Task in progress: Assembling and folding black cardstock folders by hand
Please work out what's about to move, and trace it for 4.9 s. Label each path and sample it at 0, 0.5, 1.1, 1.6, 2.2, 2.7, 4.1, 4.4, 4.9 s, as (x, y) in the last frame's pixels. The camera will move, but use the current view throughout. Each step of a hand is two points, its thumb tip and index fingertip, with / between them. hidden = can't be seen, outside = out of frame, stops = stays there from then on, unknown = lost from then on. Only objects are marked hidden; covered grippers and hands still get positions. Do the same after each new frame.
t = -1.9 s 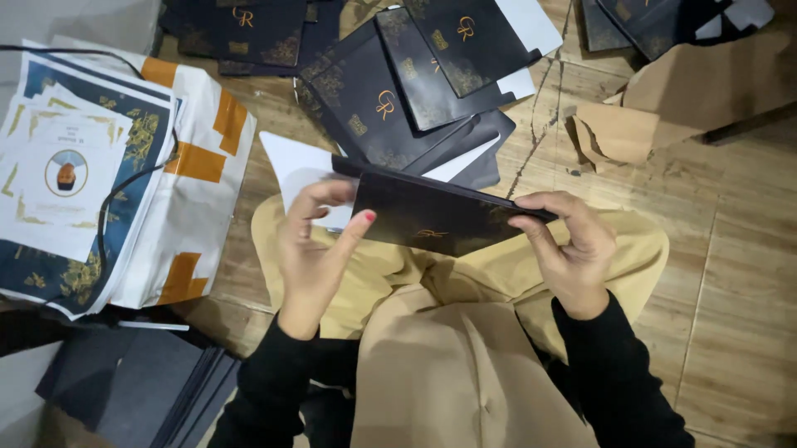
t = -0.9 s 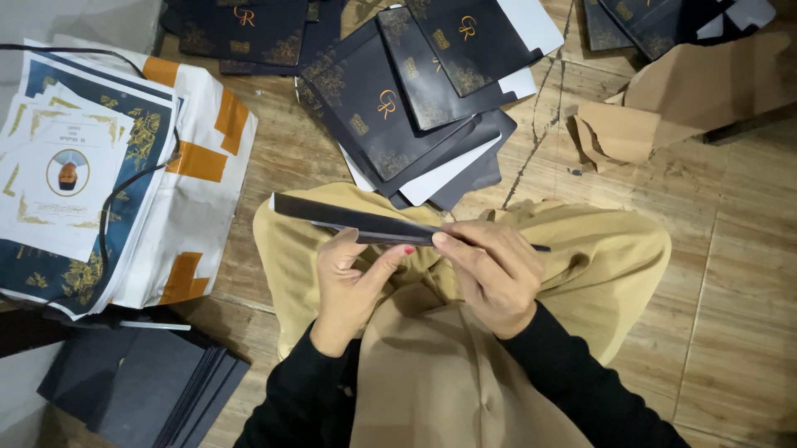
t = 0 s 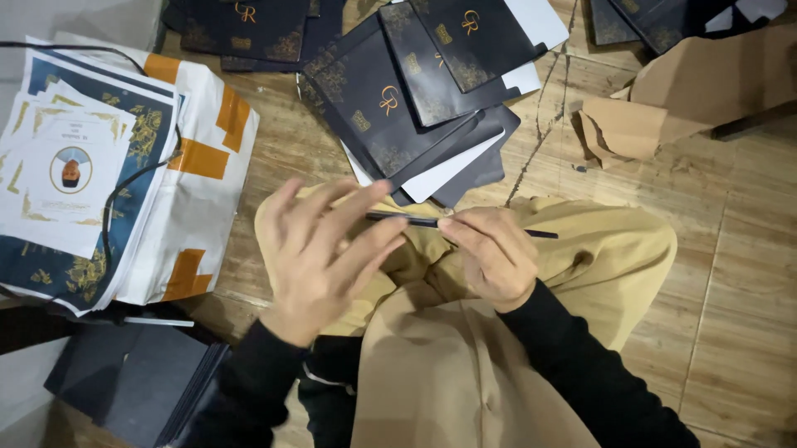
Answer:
black cardstock folder with gold print: (418, 223) (414, 240) (406, 244) (405, 247) (412, 237) (415, 239) (417, 243) stops
left hand: (404, 229)/(396, 219) (380, 233)/(391, 235) (381, 239)/(388, 238) (379, 232)/(390, 233) (405, 237)/(392, 228) (398, 247)/(387, 246) (423, 239)/(407, 232) (411, 243)/(396, 239) (408, 252)/(394, 244)
right hand: (458, 228)/(444, 222) (443, 240)/(430, 233) (421, 241)/(419, 234) (417, 235)/(417, 234) (425, 224)/(424, 225) (429, 228)/(425, 231) (434, 228)/(431, 236) (430, 232)/(425, 239) (429, 231)/(423, 239)

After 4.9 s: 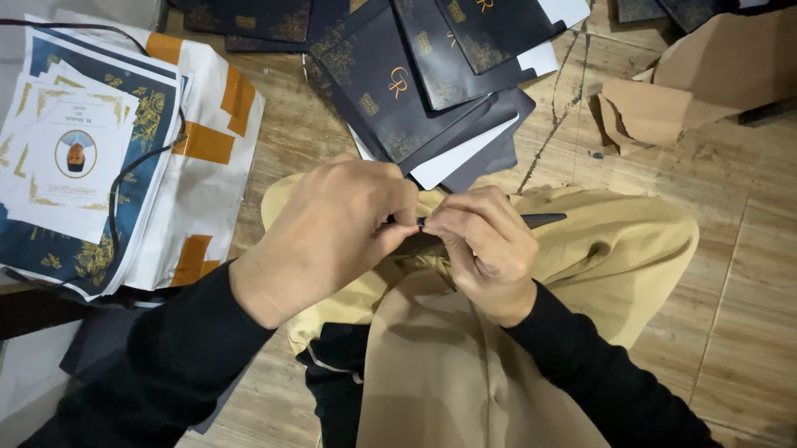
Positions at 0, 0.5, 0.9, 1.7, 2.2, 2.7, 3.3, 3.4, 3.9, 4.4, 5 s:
black cardstock folder with gold print: (421, 231) (420, 235) (419, 234) (415, 233) (416, 233) (421, 237) (416, 234) (401, 230) (372, 229) (481, 186) (448, 217)
left hand: (416, 237)/(400, 229) (412, 233)/(397, 229) (408, 228)/(396, 229) (411, 227)/(396, 233) (418, 228)/(393, 218) (390, 196)/(391, 229) (407, 228)/(394, 227) (385, 224)/(374, 217) (412, 209)/(418, 210) (443, 201)/(436, 167) (405, 186)/(403, 180)
right hand: (438, 216)/(430, 224) (437, 215)/(434, 224) (433, 214)/(430, 223) (428, 221)/(420, 220) (435, 220)/(447, 213) (429, 220)/(433, 220) (439, 218)/(441, 215) (457, 214)/(464, 207) (463, 209)/(457, 209) (541, 185)/(545, 171) (477, 195)/(466, 191)

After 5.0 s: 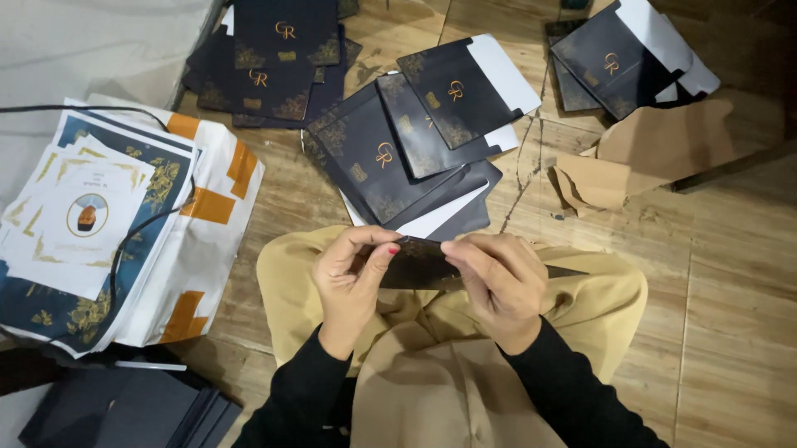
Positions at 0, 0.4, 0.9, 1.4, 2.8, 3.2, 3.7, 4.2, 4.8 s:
black cardstock folder with gold print: (430, 266) (422, 308) (414, 304) (413, 308) (493, 276) (497, 270) (464, 270) (417, 248) (383, 252)
left hand: (393, 242)/(392, 237) (404, 253)/(403, 248) (379, 286)/(375, 281) (388, 289)/(386, 283) (392, 266)/(418, 277) (395, 274)/(413, 266) (412, 290)/(419, 277) (433, 302)/(436, 269) (375, 319)/(384, 294)
right hand: (453, 248)/(444, 245) (415, 265)/(408, 264) (425, 279)/(406, 281) (421, 285)/(406, 287) (420, 283)/(415, 276) (423, 280)/(424, 275) (426, 282)/(423, 278) (445, 289)/(443, 284) (398, 315)/(395, 296)

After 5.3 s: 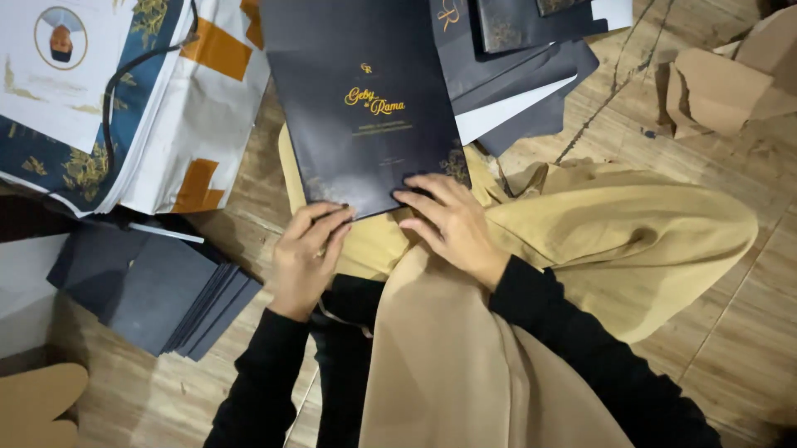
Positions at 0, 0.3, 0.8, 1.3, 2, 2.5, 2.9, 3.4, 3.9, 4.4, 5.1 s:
black cardstock folder with gold print: (370, 109) (379, 107) (376, 92) (381, 85) (385, 86) (422, 80) (476, 36) (523, 23) (567, 43) (564, 78) (471, 95)
left hand: (346, 226)/(351, 210) (335, 210)/(333, 188) (335, 197)/(332, 178) (336, 190)/(336, 183) (348, 174)/(319, 120) (434, 180)/(436, 158) (499, 173)/(515, 162) (528, 183)/(546, 158) (527, 174)/(539, 172) (538, 195)/(520, 188) (501, 181)/(463, 197)
right hand: (398, 224)/(398, 197) (355, 216)/(355, 183) (351, 195)/(351, 174) (352, 188)/(352, 186) (376, 181)/(378, 175) (461, 168)/(462, 167) (504, 165)/(505, 158) (541, 155)/(541, 163) (563, 159)/(556, 166) (564, 181)/(557, 190) (511, 172)/(521, 177)

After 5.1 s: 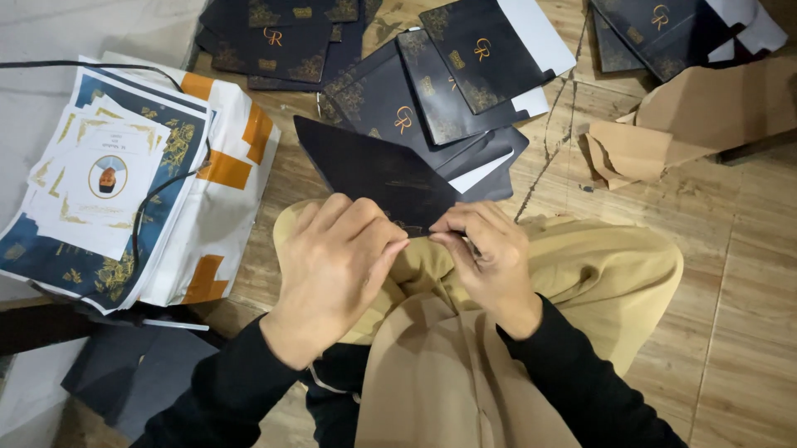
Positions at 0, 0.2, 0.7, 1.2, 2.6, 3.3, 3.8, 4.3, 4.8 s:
black cardstock folder with gold print: (386, 180) (392, 191) (389, 184) (377, 204) (384, 222) (384, 229) (372, 225) (382, 223) (377, 228)
left hand: (407, 233)/(390, 249) (411, 241)/(400, 231) (409, 230)/(405, 246) (417, 237)/(408, 258) (402, 225)/(404, 254) (431, 228)/(421, 240) (418, 236)/(424, 254) (430, 223)/(428, 242) (430, 234)/(437, 251)
right hand: (431, 229)/(439, 231) (434, 228)/(439, 236) (439, 246)/(435, 232) (434, 244)/(440, 248) (457, 249)/(451, 235) (476, 237)/(465, 226) (474, 233)/(474, 238) (500, 227)/(490, 214) (485, 227)/(484, 234)

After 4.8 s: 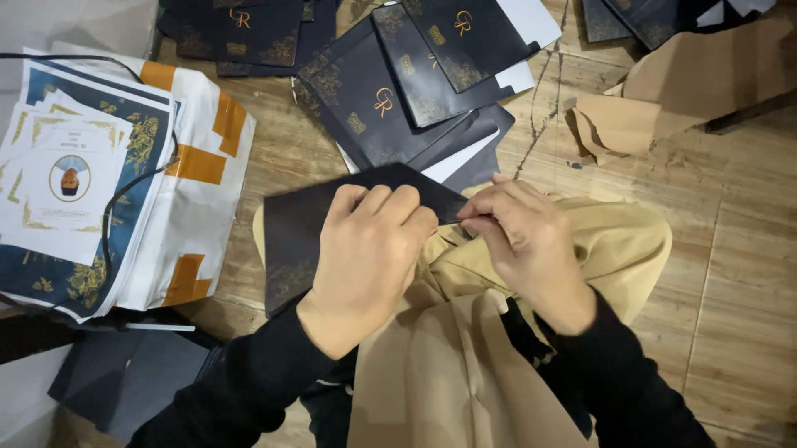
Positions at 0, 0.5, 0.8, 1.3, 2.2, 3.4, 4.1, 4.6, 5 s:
black cardstock folder with gold print: (355, 218) (360, 215) (349, 224) (338, 226) (345, 219) (456, 233) (426, 277) (404, 283) (422, 264)
left hand: (411, 222)/(419, 239) (431, 204)/(424, 228) (417, 222)/(425, 239) (427, 207)/(428, 230) (455, 206)/(445, 211) (373, 211)/(372, 180) (390, 234)/(394, 220) (391, 231)/(397, 224) (386, 229)/(379, 211)
right hand: (468, 211)/(468, 219) (495, 210)/(484, 194) (474, 230)/(474, 223) (474, 210)/(467, 217) (490, 209)/(491, 195) (619, 152)/(620, 147) (402, 231)/(410, 217) (400, 228)/(403, 223) (438, 205)/(435, 202)

